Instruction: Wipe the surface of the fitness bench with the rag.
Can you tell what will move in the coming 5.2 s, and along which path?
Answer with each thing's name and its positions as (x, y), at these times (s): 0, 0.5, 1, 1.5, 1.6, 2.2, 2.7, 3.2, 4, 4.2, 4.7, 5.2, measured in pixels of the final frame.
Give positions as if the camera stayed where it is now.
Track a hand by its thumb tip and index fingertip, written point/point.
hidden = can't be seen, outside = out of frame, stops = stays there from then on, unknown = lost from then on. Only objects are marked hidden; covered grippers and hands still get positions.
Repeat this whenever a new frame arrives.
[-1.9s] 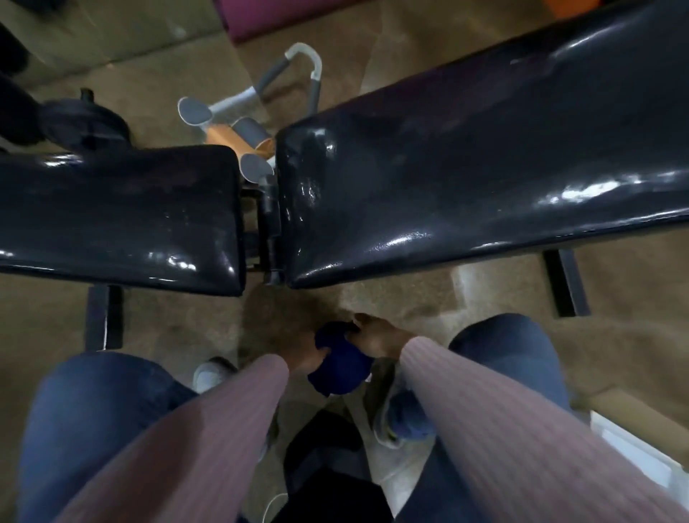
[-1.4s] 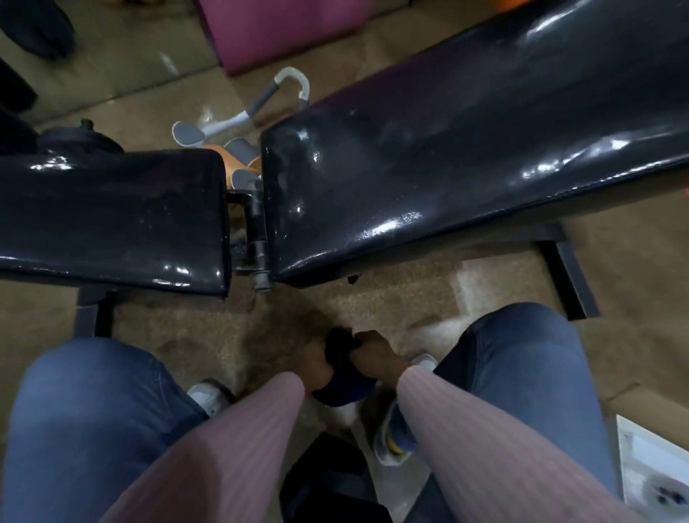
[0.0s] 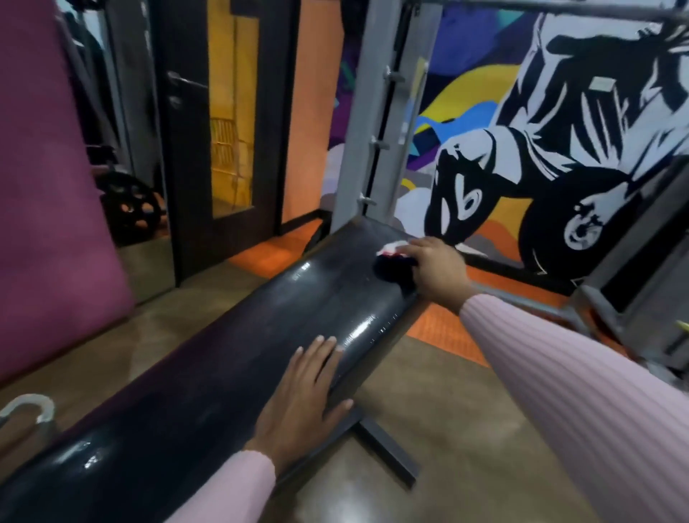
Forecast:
round red, white and navy rag: (396, 262) (408, 264) (410, 269) (411, 270) (419, 256) (406, 248) (404, 249) (403, 248) (382, 256) (383, 245) (379, 246) (368, 235)
left hand: (352, 397)/(340, 347) (334, 387)/(341, 358) (333, 388)/(343, 359) (333, 387)/(342, 359) (333, 389)/(342, 360) (333, 389)/(342, 361) (334, 388)/(343, 358) (334, 388)/(342, 358) (333, 383)/(328, 345) stops
right hand: (411, 267)/(394, 251) (400, 269)/(396, 251) (400, 279)/(393, 258) (403, 275)/(398, 254) (406, 257)/(408, 242) (388, 252)/(392, 236) (386, 251)/(387, 237) (389, 250)/(391, 237) (366, 264)/(361, 247) (374, 248)/(374, 233) (371, 249)/(367, 233) (362, 245)/(363, 226)

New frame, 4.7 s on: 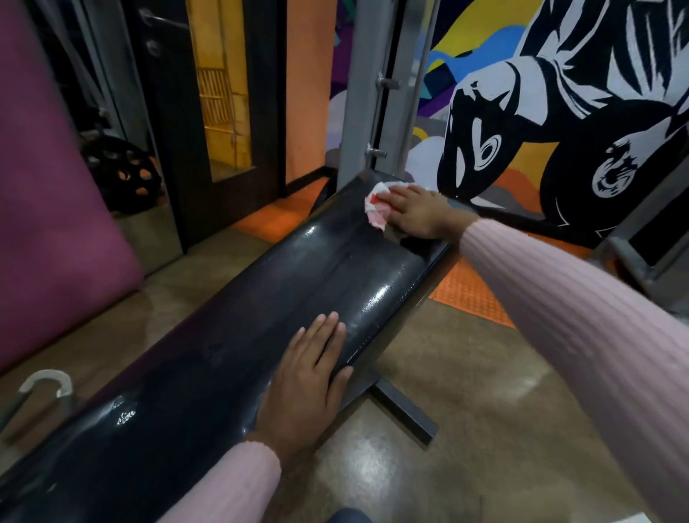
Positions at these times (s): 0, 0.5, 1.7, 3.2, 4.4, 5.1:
round red, white and navy rag: (392, 205) (379, 192) (354, 199) (350, 209) (344, 227) (389, 221)
right hand: (383, 209)/(378, 190) (373, 205)/(373, 182) (333, 220)/(331, 193) (325, 235)/(322, 204) (332, 242)/(320, 216) (374, 227)/(368, 203)

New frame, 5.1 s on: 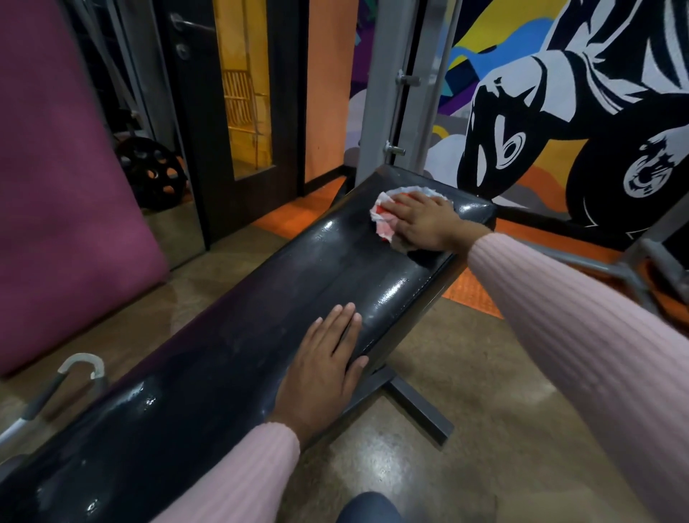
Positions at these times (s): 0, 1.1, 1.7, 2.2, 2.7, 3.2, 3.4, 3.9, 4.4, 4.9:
round red, white and navy rag: (406, 216) (434, 214) (421, 229) (432, 234) (437, 231) (424, 247) (434, 264) (423, 268) (408, 265) (411, 267)
right hand: (391, 222)/(386, 199) (410, 219)/(408, 199) (401, 241)/(396, 218) (414, 241)/(410, 215) (417, 246)/(416, 217) (403, 259)/(403, 226) (425, 279)/(418, 243) (415, 280)/(409, 244) (395, 283)/(387, 245) (404, 283)/(391, 248)

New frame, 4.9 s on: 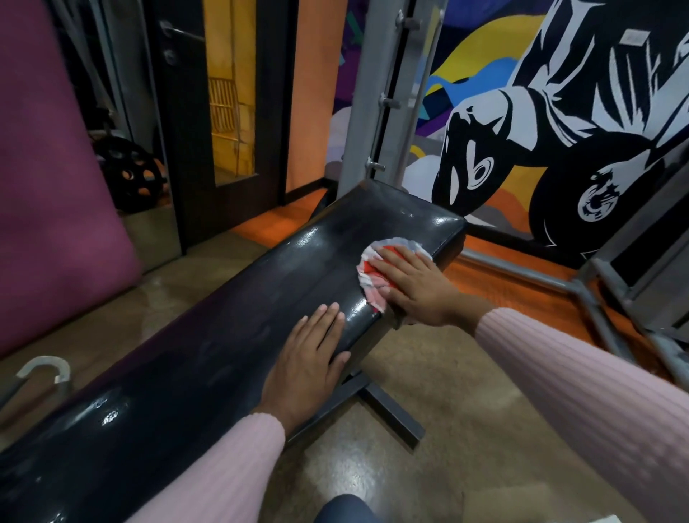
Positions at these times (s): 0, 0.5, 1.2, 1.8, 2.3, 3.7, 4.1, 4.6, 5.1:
round red, white and navy rag: (392, 271) (386, 275) (383, 255) (354, 244) (328, 239) (328, 261) (296, 286) (297, 279) (291, 282)
left hand: (343, 349)/(337, 314) (343, 348)/(337, 312) (344, 349)/(338, 315) (345, 350)/(339, 316) (344, 351)/(339, 318) (344, 355)/(349, 332) stops
right hand: (385, 285)/(373, 254) (377, 292)/(363, 260) (365, 259)/(360, 237) (326, 254)/(325, 231) (305, 250)/(305, 225) (309, 265)/(302, 246) (281, 293)/(267, 274) (282, 288)/(269, 269) (274, 293)/(262, 269)

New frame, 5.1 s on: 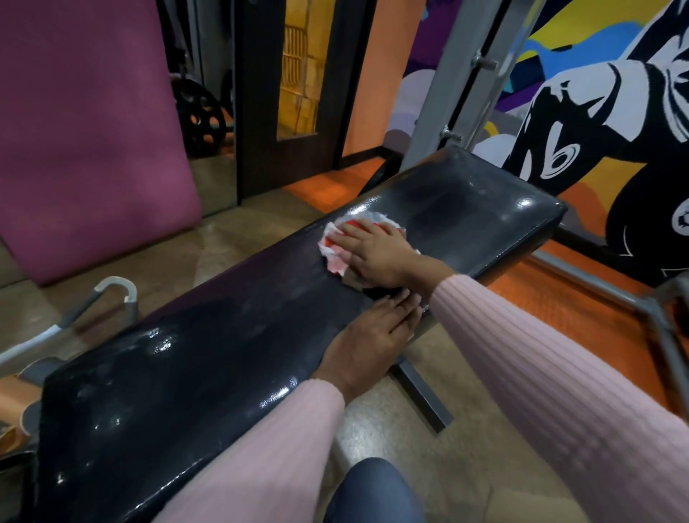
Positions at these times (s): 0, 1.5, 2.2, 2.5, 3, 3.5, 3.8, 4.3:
round red, white and navy rag: (358, 245) (388, 284) (366, 270) (389, 276) (400, 297) (388, 311) (366, 298) (364, 286)
left hand: (400, 330)/(414, 307) (419, 287)/(410, 252) (398, 277)/(385, 246) (418, 282)/(410, 246) (430, 317)/(432, 275) (421, 326)/(404, 283) (396, 301)/(367, 266) (391, 290)/(366, 256)
right hand: (341, 253)/(331, 226) (422, 234)/(412, 206) (423, 235)/(410, 211) (423, 234)/(409, 211) (429, 229)/(417, 205) (425, 231)/(414, 206) stops

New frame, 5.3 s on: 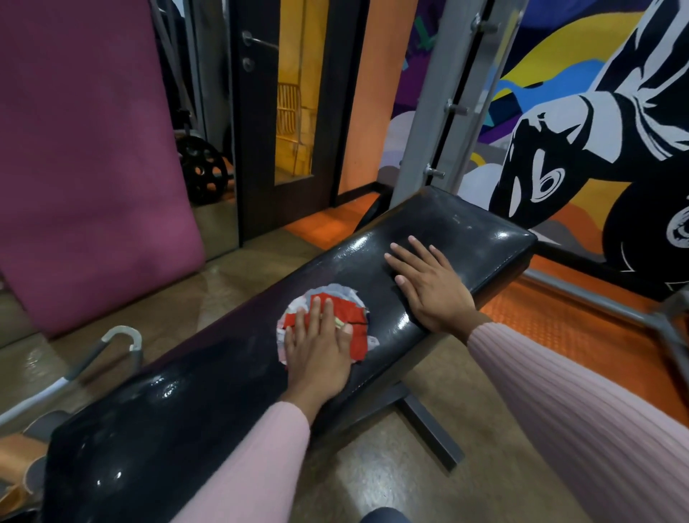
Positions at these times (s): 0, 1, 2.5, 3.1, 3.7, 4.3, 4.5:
round red, white and navy rag: (324, 326) (335, 338) (323, 302) (277, 306) (274, 313) (263, 328) (305, 337)
left hand: (342, 326)/(322, 297) (349, 336)/(331, 305) (342, 303)/(338, 275) (295, 300)/(284, 279) (290, 309)/(278, 285) (284, 325)/(271, 299) (333, 343)/(323, 306)
right hand: (400, 274)/(388, 253) (398, 275)/(387, 254) (397, 276)/(386, 256) (398, 275)/(388, 255) (383, 289)/(370, 265) (369, 310)/(355, 286) (368, 311)/(354, 288)

